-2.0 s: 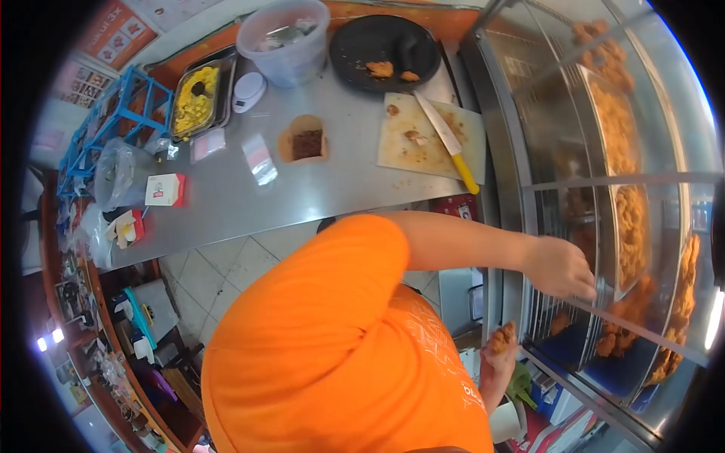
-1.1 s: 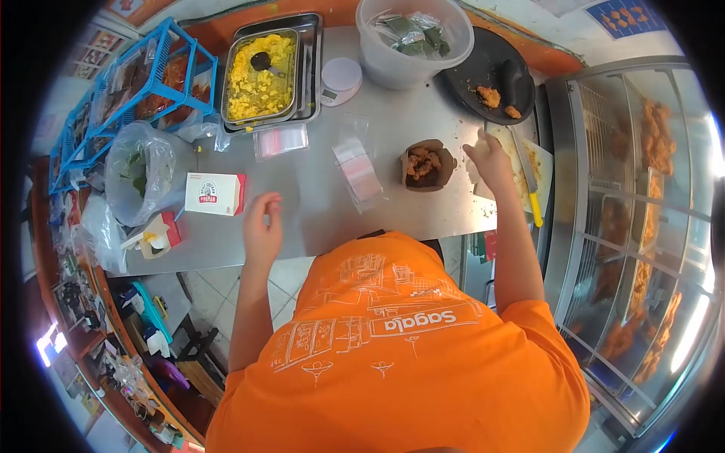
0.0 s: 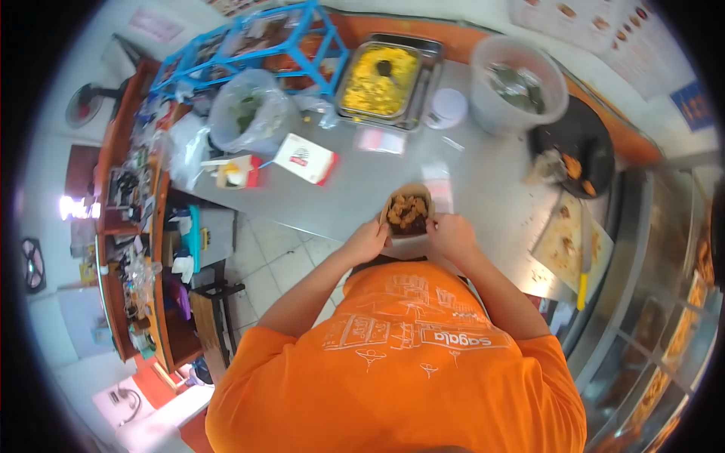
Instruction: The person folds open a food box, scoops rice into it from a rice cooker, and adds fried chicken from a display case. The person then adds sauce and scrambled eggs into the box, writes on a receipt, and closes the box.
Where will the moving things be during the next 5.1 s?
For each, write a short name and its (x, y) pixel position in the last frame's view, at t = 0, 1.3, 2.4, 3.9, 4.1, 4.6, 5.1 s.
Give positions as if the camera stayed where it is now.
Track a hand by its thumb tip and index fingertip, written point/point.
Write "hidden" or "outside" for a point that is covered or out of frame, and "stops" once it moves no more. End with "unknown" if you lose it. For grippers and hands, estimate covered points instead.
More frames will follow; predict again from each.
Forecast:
brown paper food box: (408, 212) (266, 182) stops
handful of fried chicken pieces: (407, 211) (265, 179) stops
green sauce packet: hidden hidden hidden hidden hidden (544, 105) (585, 102)
left hand: (386, 225)/(388, 221) (222, 210)/(224, 205) (224, 208)/(227, 205) (219, 208)/(221, 198) (220, 207)/(218, 199) (239, 268)/(241, 272) (240, 258)/(239, 257)
right hand: (431, 221)/(434, 224) (273, 129)/(285, 119) (299, 136)/(300, 138) (310, 112)/(327, 104) (442, 117)/(457, 113) (539, 111)/(547, 108) (574, 120)/(578, 112)

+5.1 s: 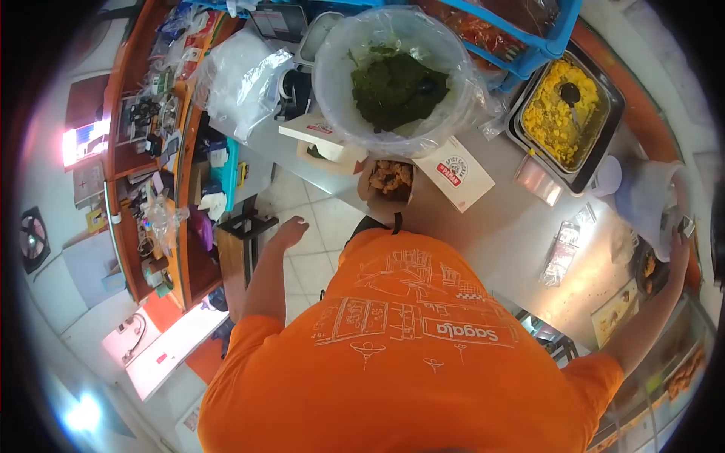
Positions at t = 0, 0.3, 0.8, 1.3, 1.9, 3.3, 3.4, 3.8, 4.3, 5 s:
green sauce packet: (685, 228) (636, 218) (402, 179) (401, 175) (395, 181) stops
black serving spoon: (570, 94) (570, 94) (570, 94) (570, 94) (570, 94) (579, 76) (576, 78) (568, 93) (596, 141) (386, 193)
scoop of scrambled eggs: hidden hidden hidden hidden hidden hidden hidden hidden (597, 137) (385, 192)
left hand: (306, 229)/(302, 224) (337, 214)/(338, 218) (320, 206)/(324, 205) (314, 202)/(318, 201) (323, 216)/(326, 213) (328, 269)/(330, 265) (327, 282)/(330, 279) (339, 271)/(342, 267) (323, 243)/(323, 239) (293, 190)/(295, 191)
right hand: (671, 234)/(676, 227) (617, 250)/(631, 227) (383, 197)/(398, 193) (388, 185)/(403, 172) (571, 165)/(572, 162) (577, 110)/(578, 110) (575, 115)/(575, 114) (575, 104)/(573, 109) (602, 190)/(595, 188) (404, 229)/(405, 220)

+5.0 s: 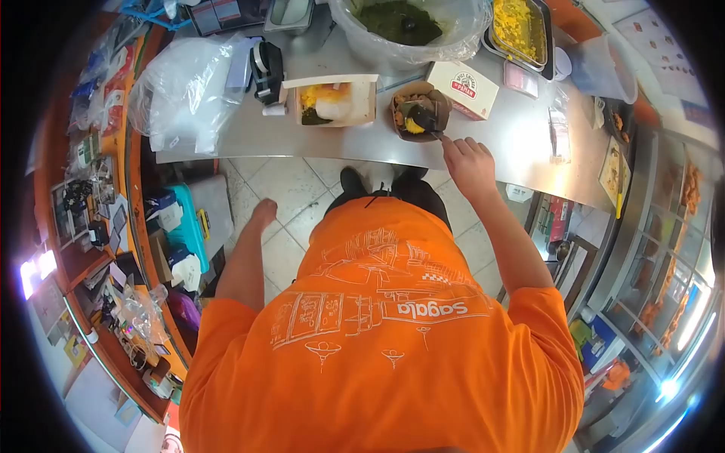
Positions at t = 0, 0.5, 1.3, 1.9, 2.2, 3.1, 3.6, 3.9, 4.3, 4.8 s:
black serving spoon: (423, 119) (424, 124) (526, 7) hidden hidden hidden hidden hidden hidden hidden
brown sauce packet: hidden hidden hidden outside outside (329, 180) hidden hidden hidden hidden
printed receipt: hidden hidden hidden hidden hidden hidden (89, 242) (99, 228) (85, 232) (101, 256)
curled strip of receipt paper: hidden hidden hidden hidden hidden hidden hidden hidden (82, 233) (93, 251)
left hand: (273, 205)/(274, 208) (291, 244)/(291, 238) (269, 230)/(267, 224) (231, 191)/(240, 186) (231, 177)/(233, 177) (192, 242)/(207, 236) (95, 249)/(96, 249) (91, 224)/(95, 225) (89, 232)/(89, 230) (98, 251)/(102, 242)
right hand: (449, 151)/(448, 142) (468, 137)/(463, 137) (544, 19)/(539, 18) outside unknown

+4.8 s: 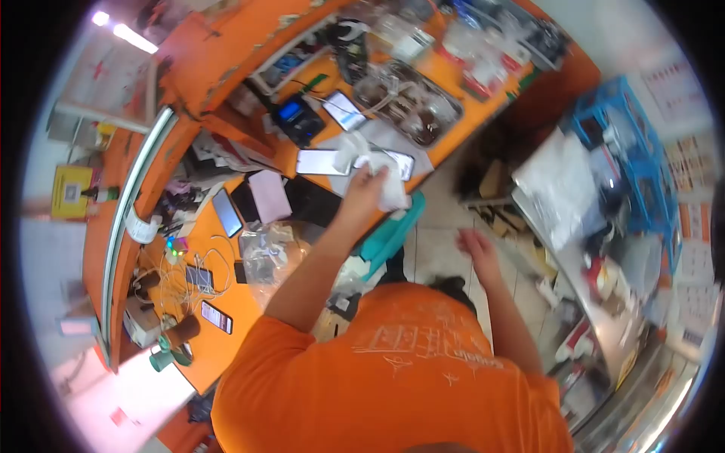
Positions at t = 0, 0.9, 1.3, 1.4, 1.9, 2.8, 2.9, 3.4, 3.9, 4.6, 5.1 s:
printed receipt: (383, 181) (485, 248) (533, 213) (565, 210) (568, 214) (507, 119) (496, 114) (513, 128) (518, 139) (549, 170) (549, 154)
curled strip of receipt paper: (351, 149) (452, 228) (439, 183) (460, 217) (495, 174) hidden hidden hidden hidden hidden hidden
clear plastic bag: (272, 260) (272, 260) (272, 260) (272, 260) (272, 260) (272, 260) (272, 260) (257, 260) (296, 128) (337, 81) (317, 67)
left hand: (385, 170)/(388, 166) (466, 225)/(459, 226) (436, 148)/(437, 155) (458, 182)/(461, 190) (504, 173)/(501, 178) (256, 353)/(255, 348) (286, 358)/(287, 353) (243, 260)/(232, 265) (266, 120)/(284, 129) (314, 68)/(316, 64) (301, 60)/(296, 60)
right hand: (468, 235)/(459, 234) (483, 237)/(480, 231) (543, 189)/(539, 188) (575, 191)/(568, 193) (571, 191)/(566, 194) (509, 103)/(509, 107) (496, 98)/(495, 101) (516, 113)/(514, 116) (524, 128)/(520, 130) (559, 163)/(553, 166) (560, 150)/(554, 153)

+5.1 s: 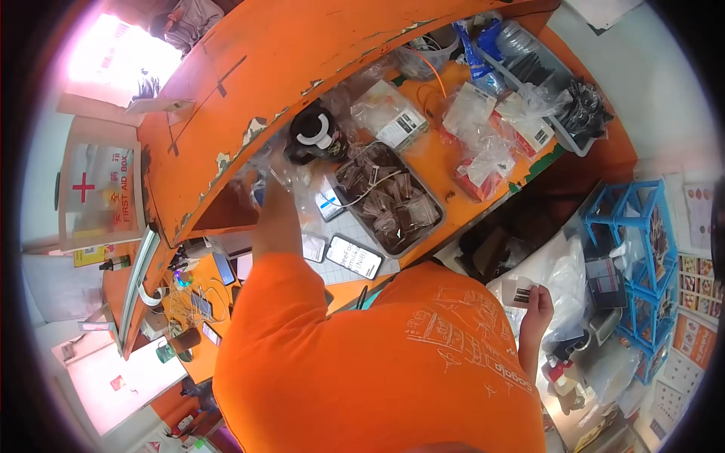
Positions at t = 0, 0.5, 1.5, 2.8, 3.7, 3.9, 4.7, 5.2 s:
printed receipt: (518, 293) (521, 290) (496, 297) (504, 318) (504, 308) (505, 302) (508, 290) (502, 301)
clear plastic bag: (278, 181) (294, 173) (293, 155) (294, 144) stops
black floral tumbler: (316, 134) (316, 134) (316, 134) (346, 118) (365, 92) stops
left hand: (281, 138)/(280, 131) (310, 125)/(291, 126) (301, 145)/(299, 142) (336, 131)/(319, 132) (367, 125)/(362, 100) (354, 153)/(340, 136) (266, 208)/(266, 212) (353, 207)/(349, 200)
right hand: (534, 289)/(528, 289) (540, 281)/(533, 281) (512, 290)/(506, 290) (519, 310)/(512, 309) (519, 298)/(513, 297) (521, 292)/(515, 292) (523, 283)/(517, 285) (517, 291)/(512, 289)

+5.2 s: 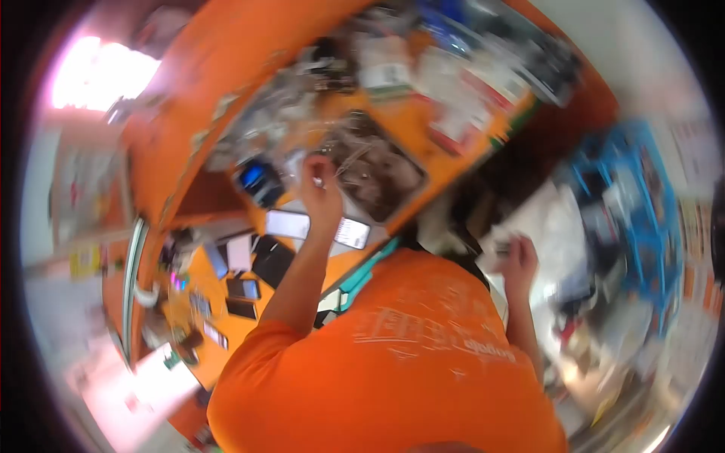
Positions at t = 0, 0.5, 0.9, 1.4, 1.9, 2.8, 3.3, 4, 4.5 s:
printed receipt: (498, 251) (548, 288) (550, 327) stops
blue pen: hidden hidden hidden hidden hidden hidden hidden (548, 371) (548, 332)
left hand: (329, 166)/(324, 159) (574, 254)/(573, 250) (558, 317)/(570, 309) (536, 322)/(549, 313) (530, 320)/(544, 311) (532, 320)/(546, 310) (531, 322)/(546, 310) (534, 327)/(551, 310) (534, 328)/(552, 312)
right hand: (513, 239)/(507, 238) (535, 293)/(523, 284) (530, 334)/(522, 333) (603, 374)/(603, 368) (600, 357)/(598, 352) (585, 333)/(586, 328) (591, 349)/(590, 348) (543, 361)/(545, 359) (544, 322)/(547, 319)

